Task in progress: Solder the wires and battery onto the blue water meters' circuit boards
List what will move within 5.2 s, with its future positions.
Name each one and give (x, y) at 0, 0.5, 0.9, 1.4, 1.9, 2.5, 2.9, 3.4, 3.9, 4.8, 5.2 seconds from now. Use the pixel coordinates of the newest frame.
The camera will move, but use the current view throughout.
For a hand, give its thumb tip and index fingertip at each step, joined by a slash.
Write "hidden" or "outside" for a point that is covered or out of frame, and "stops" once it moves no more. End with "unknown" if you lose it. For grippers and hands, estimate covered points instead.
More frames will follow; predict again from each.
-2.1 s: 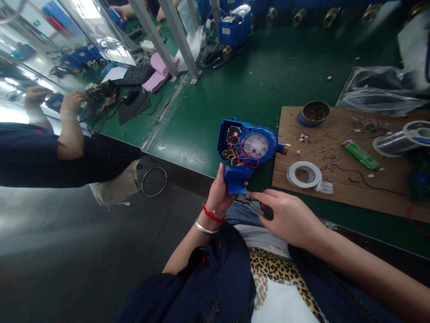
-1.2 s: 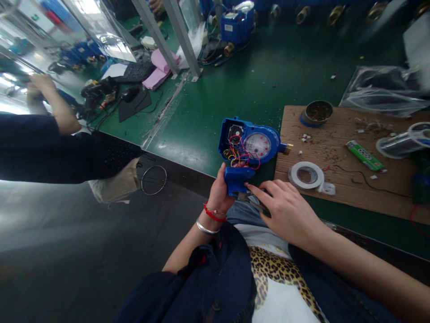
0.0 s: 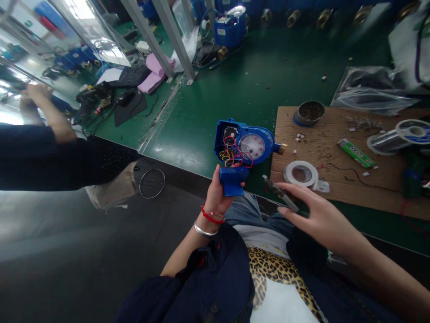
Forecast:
blue water meter with wired circuit board: (246, 149) (246, 148) (246, 148) (245, 145) (241, 145) (243, 136) (243, 138) (246, 136) (248, 132) (251, 141) (250, 143)
dark-handled cutting pliers: (284, 195) (261, 203) (282, 188) (320, 162) (328, 164) stops
left hand: (219, 165)/(234, 164) (219, 165)/(234, 165) (218, 165)/(235, 164) (219, 186)/(220, 167) (202, 139)/(207, 132) (190, 128)/(211, 132) (189, 131)/(209, 133) (222, 153)/(222, 146) (226, 143)/(223, 131) (249, 134)/(252, 127) (244, 132)/(245, 134)
right hand: (282, 206)/(275, 186) (271, 208)/(260, 194) (292, 197)/(279, 182) (309, 164)/(310, 150) (263, 147)/(264, 125) (244, 143)/(235, 114) (221, 126)/(217, 119) (223, 109)/(221, 110) (223, 97)/(219, 92) (245, 96)/(243, 88) (246, 95)/(243, 89)

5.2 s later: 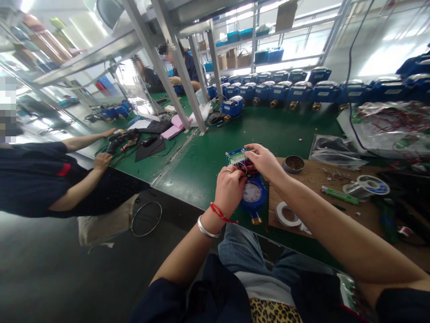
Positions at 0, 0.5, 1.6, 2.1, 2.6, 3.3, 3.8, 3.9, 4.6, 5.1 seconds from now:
blue water meter with wired circuit board: (250, 186) (241, 188) (222, 173) (226, 170) (227, 172) (226, 171) (226, 170) (225, 170) (223, 163) (223, 163)
green lighter: (340, 195) (340, 195) (340, 195) (340, 195) (322, 183) (230, 192) (232, 185) (232, 184) (229, 178) (224, 180)
left hand: (245, 177)/(245, 179) (229, 179)/(230, 179) (215, 191)/(217, 189) (222, 195)/(223, 194) (220, 196)/(223, 196) (218, 194)/(222, 195) (213, 196)/(223, 185) (214, 197)/(224, 185) (215, 172)/(218, 166) (216, 174)/(215, 173)
right hand: (245, 152)/(243, 148) (239, 161)/(246, 149) (227, 173)/(221, 160) (260, 173)/(252, 160) (324, 188)/(318, 184) (231, 185)/(228, 189) (222, 185)/(224, 189) (222, 184)/(225, 188) (220, 177)/(221, 181) (217, 178)/(217, 182)

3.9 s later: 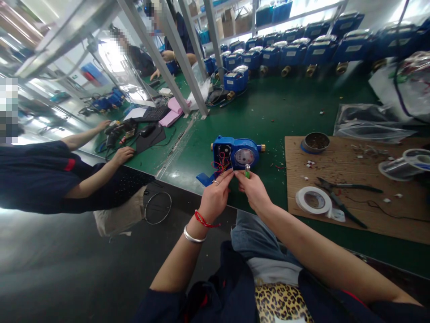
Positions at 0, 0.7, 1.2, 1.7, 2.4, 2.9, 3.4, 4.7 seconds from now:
blue water meter with wired circuit board: (236, 155) (232, 148) stops
green lighter: (247, 172) (244, 165) (238, 168) (224, 168) (227, 164) stops
left hand: (226, 187)/(236, 173) (225, 159)/(227, 152) (225, 161)/(224, 161) (219, 157)/(224, 163) stops
right hand: (234, 172)/(237, 176) (231, 164)/(232, 169) (227, 166)/(227, 171) (219, 168)/(220, 174) (227, 161)/(225, 162) (227, 153)/(227, 166) (228, 157)/(225, 165) (227, 157)/(225, 165)

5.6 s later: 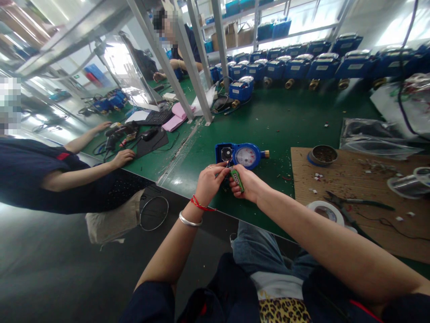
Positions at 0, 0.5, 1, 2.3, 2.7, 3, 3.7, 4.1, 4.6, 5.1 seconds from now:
green lighter: (236, 179) (236, 177) (237, 178) (237, 176) (238, 178) (237, 179) (283, 161) (300, 161) stops
left hand: (229, 170)/(231, 172) (229, 171)/(231, 173) (229, 171)/(230, 172) (229, 171)/(231, 173) (229, 170)/(231, 173) (229, 170)/(231, 172) (227, 166)/(227, 166) (226, 163)/(227, 165) (226, 165)/(228, 166) (231, 170)/(226, 157)
right hand: (232, 169)/(233, 178) (234, 165)/(233, 175) (233, 168)/(233, 178) (235, 164)/(232, 175) (234, 165)/(232, 177) (233, 166)/(232, 178) (275, 164)/(285, 167) (253, 161)/(248, 153) (229, 160)/(226, 161) (253, 169)/(241, 159)

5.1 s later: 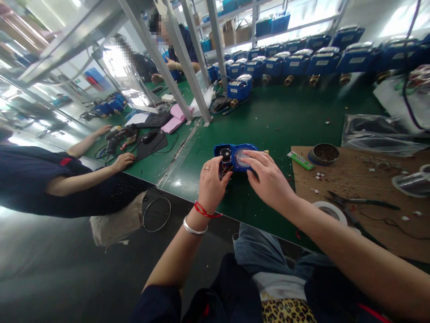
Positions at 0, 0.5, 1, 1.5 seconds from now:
left hand: (230, 172)/(224, 159) (231, 162)/(229, 165) (230, 167)/(226, 171) (221, 149)/(219, 158)
right hand: (252, 170)/(239, 161) (263, 199)/(251, 198) (263, 201)/(253, 203) (263, 203)/(253, 205)

